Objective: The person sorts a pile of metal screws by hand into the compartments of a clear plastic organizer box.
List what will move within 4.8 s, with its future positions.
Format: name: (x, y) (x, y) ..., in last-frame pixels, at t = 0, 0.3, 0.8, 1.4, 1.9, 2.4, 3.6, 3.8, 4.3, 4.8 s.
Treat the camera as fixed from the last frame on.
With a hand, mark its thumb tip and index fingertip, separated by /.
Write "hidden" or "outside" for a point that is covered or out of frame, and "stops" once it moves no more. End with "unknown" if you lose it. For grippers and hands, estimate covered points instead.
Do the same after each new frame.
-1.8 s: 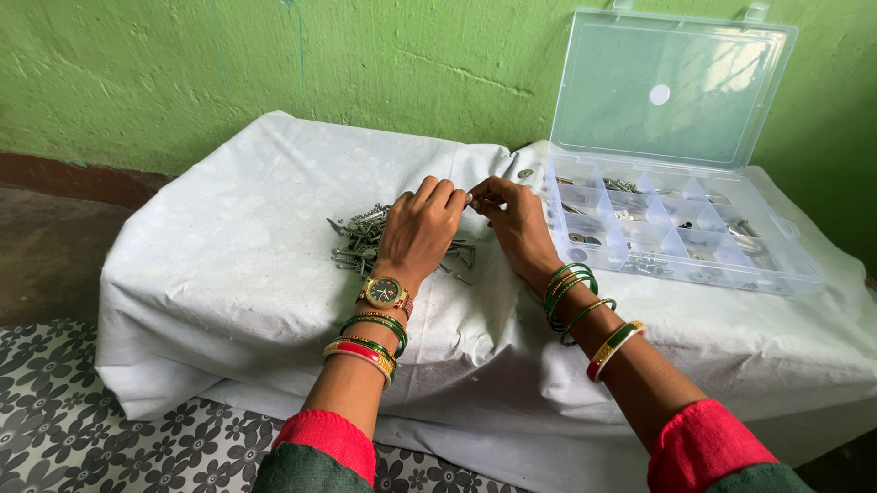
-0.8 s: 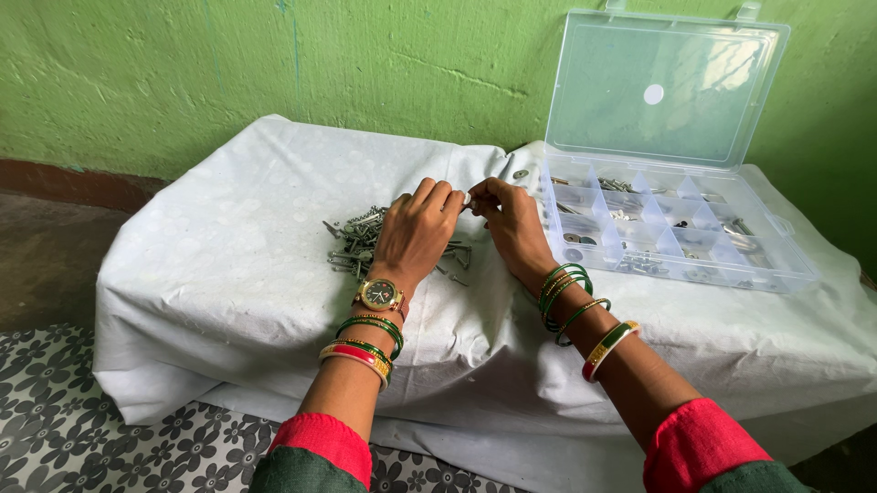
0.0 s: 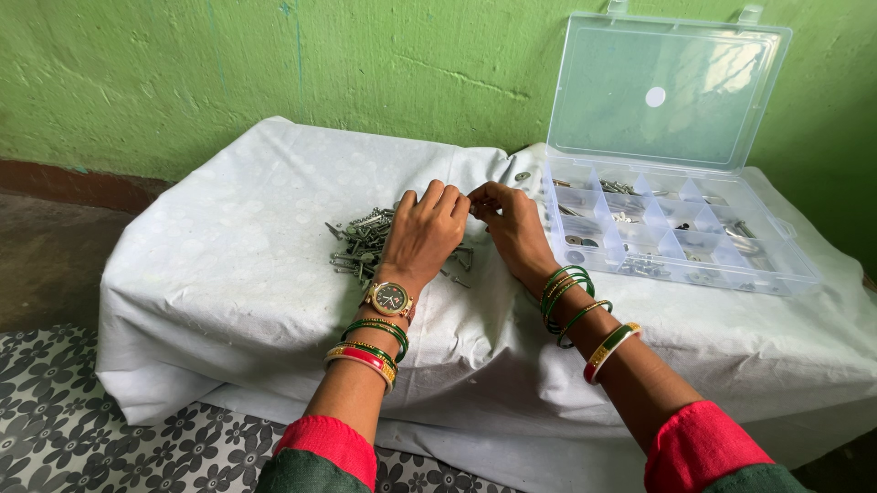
left hand: (449, 212)/(453, 209) (448, 211)/(452, 209) (450, 211)/(454, 202) (443, 211)/(445, 206) (440, 212)/(444, 209) (441, 212)/(444, 209) (363, 190)/(356, 195) (349, 206)/(345, 201) (351, 220)/(353, 215) (352, 221)/(350, 218)
right hand: (479, 210)/(471, 204) (475, 209)/(472, 204) (476, 202)/(474, 203) (486, 194)/(483, 194) (597, 178)/(596, 173) (520, 201)/(496, 190) (472, 221)/(471, 218) (472, 223)/(471, 220) stops

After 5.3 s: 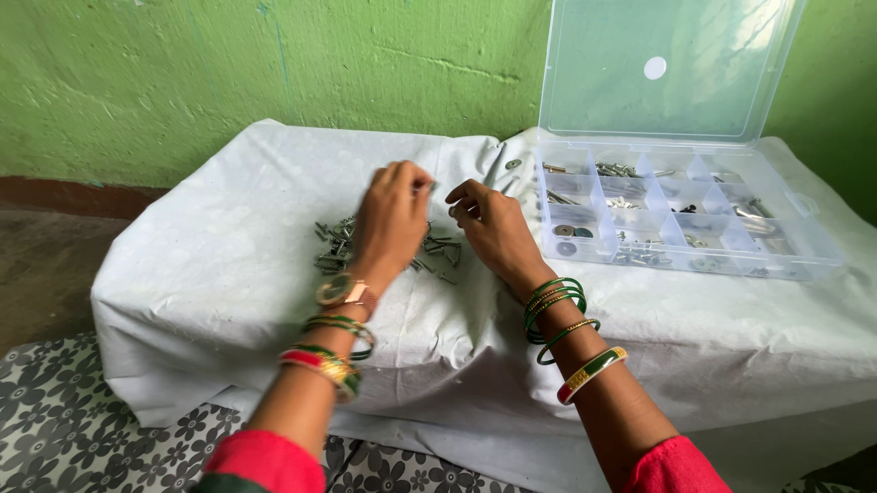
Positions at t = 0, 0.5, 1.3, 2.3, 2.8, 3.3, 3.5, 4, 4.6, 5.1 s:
small metal screw: (430, 188) (448, 197) (464, 189) hidden hidden hidden hidden hidden hidden hidden
thin silver screw: hidden hidden hidden hidden hidden hidden (325, 205) (378, 201) (448, 196) (449, 194)
left hand: (426, 188)/(422, 184) (444, 196)/(438, 194) (448, 202)/(442, 199) (444, 211)/(443, 204) (431, 195)/(428, 180) (323, 218)/(329, 215) (330, 220)/(337, 212) (334, 210)/(331, 205) (443, 201)/(439, 198) (445, 198)/(437, 195)
right hand: (458, 211)/(452, 200) (459, 197)/(455, 196) (467, 185)/(470, 183) (551, 159)/(547, 150) (456, 205)/(450, 199) (454, 208)/(451, 205) (453, 210)/(452, 206) (453, 210)/(452, 204) (459, 196)/(451, 191) (456, 196)/(452, 194)

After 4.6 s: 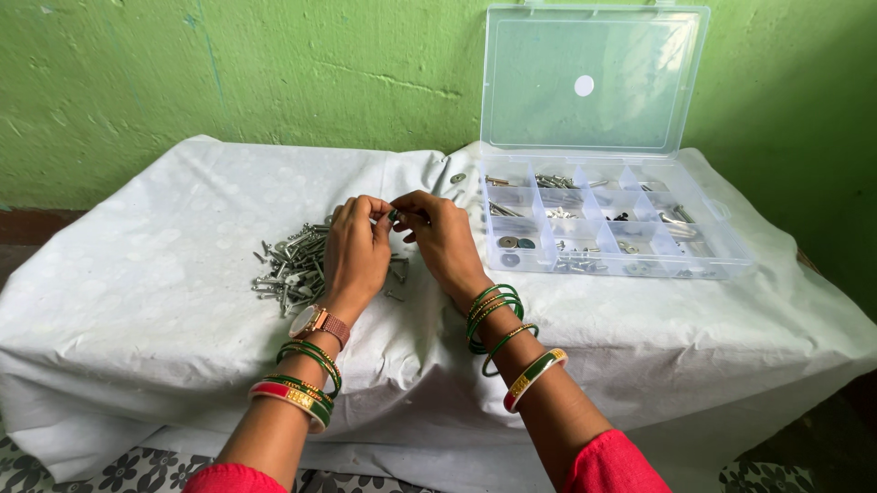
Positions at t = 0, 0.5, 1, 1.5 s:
thin silver screw: (393, 212) (393, 211) (407, 205) (647, 205)
right hand: (403, 213)/(396, 207) (400, 213)/(397, 211) (411, 201)/(406, 194) (637, 199)/(640, 190)

